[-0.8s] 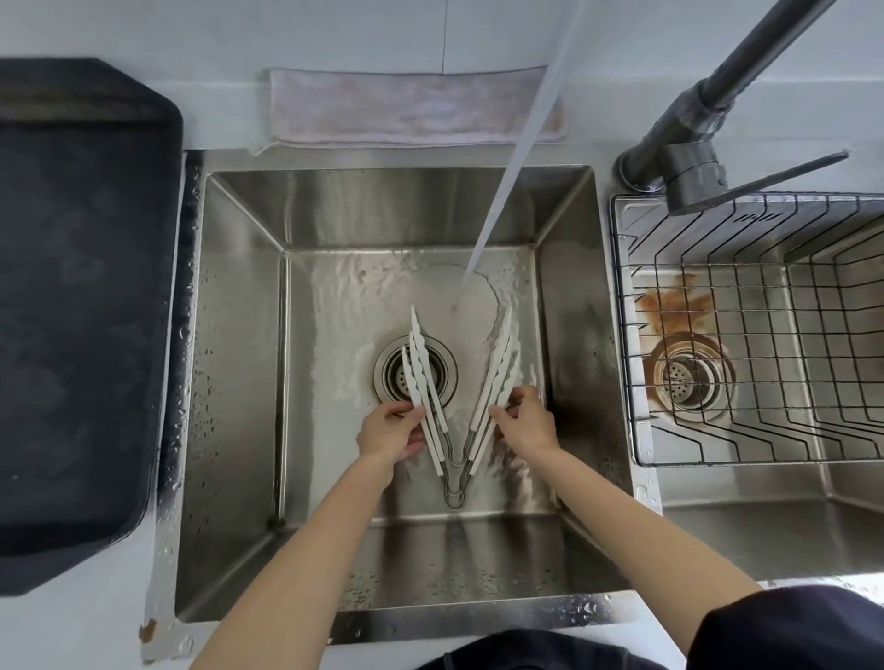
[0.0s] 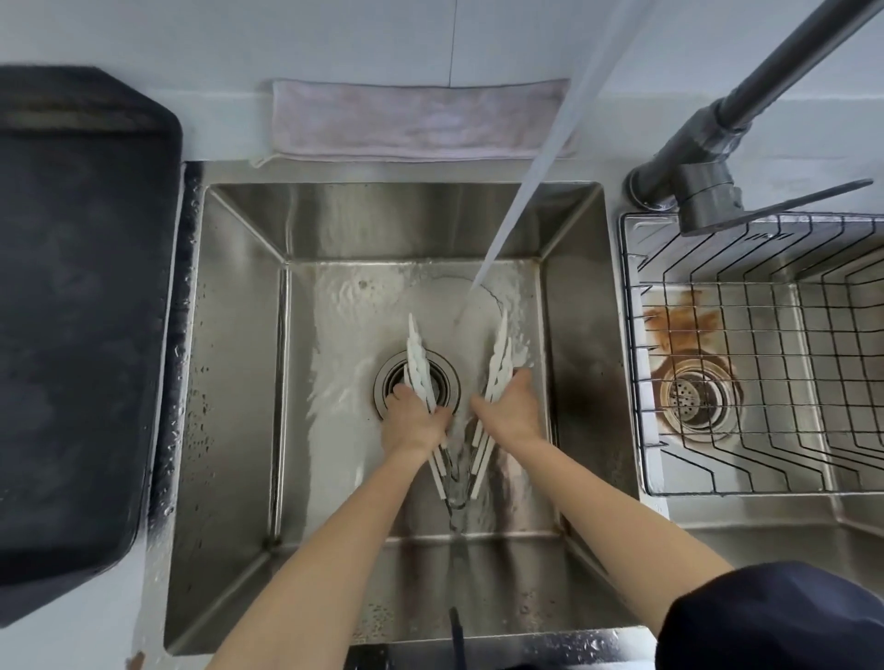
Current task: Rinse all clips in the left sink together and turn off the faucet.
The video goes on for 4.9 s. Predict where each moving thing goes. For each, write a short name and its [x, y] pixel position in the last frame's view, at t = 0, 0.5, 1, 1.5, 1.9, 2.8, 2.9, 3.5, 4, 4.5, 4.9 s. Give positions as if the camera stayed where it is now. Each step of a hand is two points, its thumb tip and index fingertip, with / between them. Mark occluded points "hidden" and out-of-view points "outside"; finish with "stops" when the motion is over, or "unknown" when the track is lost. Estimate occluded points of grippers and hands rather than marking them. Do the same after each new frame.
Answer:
bunch of white tongs: [457, 403] [453, 288] [455, 288] [537, 311] [581, 292] [526, 326] [522, 325] [525, 325] [515, 340] [515, 324] [473, 384]
gray faucet lever handle: [780, 207] [780, 207] [780, 207] [780, 207] [780, 207] [780, 207] [780, 207] [759, 203] [751, 203] stops
left hand: [444, 404]/[415, 396] [433, 303]/[428, 287] [437, 307]/[430, 281] [522, 259]/[516, 255] [579, 224]/[577, 202] [459, 211]/[471, 216] [454, 214]/[464, 216] [445, 219]/[461, 223] [430, 229]/[454, 236] [486, 314]/[484, 297] [452, 368]/[446, 355]
right hand: [474, 391]/[508, 372] [460, 253]/[470, 243] [468, 293]/[482, 291] [555, 308]/[573, 314] [594, 291]/[615, 281] [758, 248]/[731, 240] [807, 229]/[794, 220] [844, 162]/[804, 162] [626, 289]/[616, 274] [538, 315]/[539, 332] [484, 388]/[471, 397]

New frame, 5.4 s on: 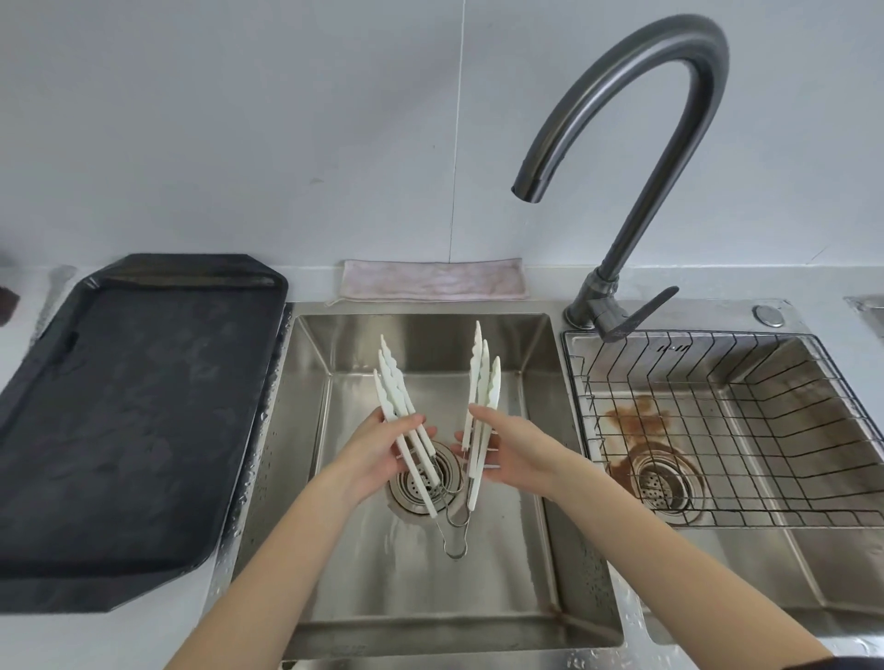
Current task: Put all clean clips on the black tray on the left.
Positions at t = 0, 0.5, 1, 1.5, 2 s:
bunch of white tongs: [445, 426] [323, 367] [217, 358] [202, 368] [199, 367]
left hand: [424, 420]/[419, 407] [299, 355]/[301, 344] [184, 339]/[187, 329] [181, 350]/[185, 352] [177, 367]/[155, 335]
right hand: [459, 409]/[455, 425] [338, 384]/[338, 381] [230, 373]/[243, 368] [237, 353]/[252, 362] [213, 388]/[231, 332]

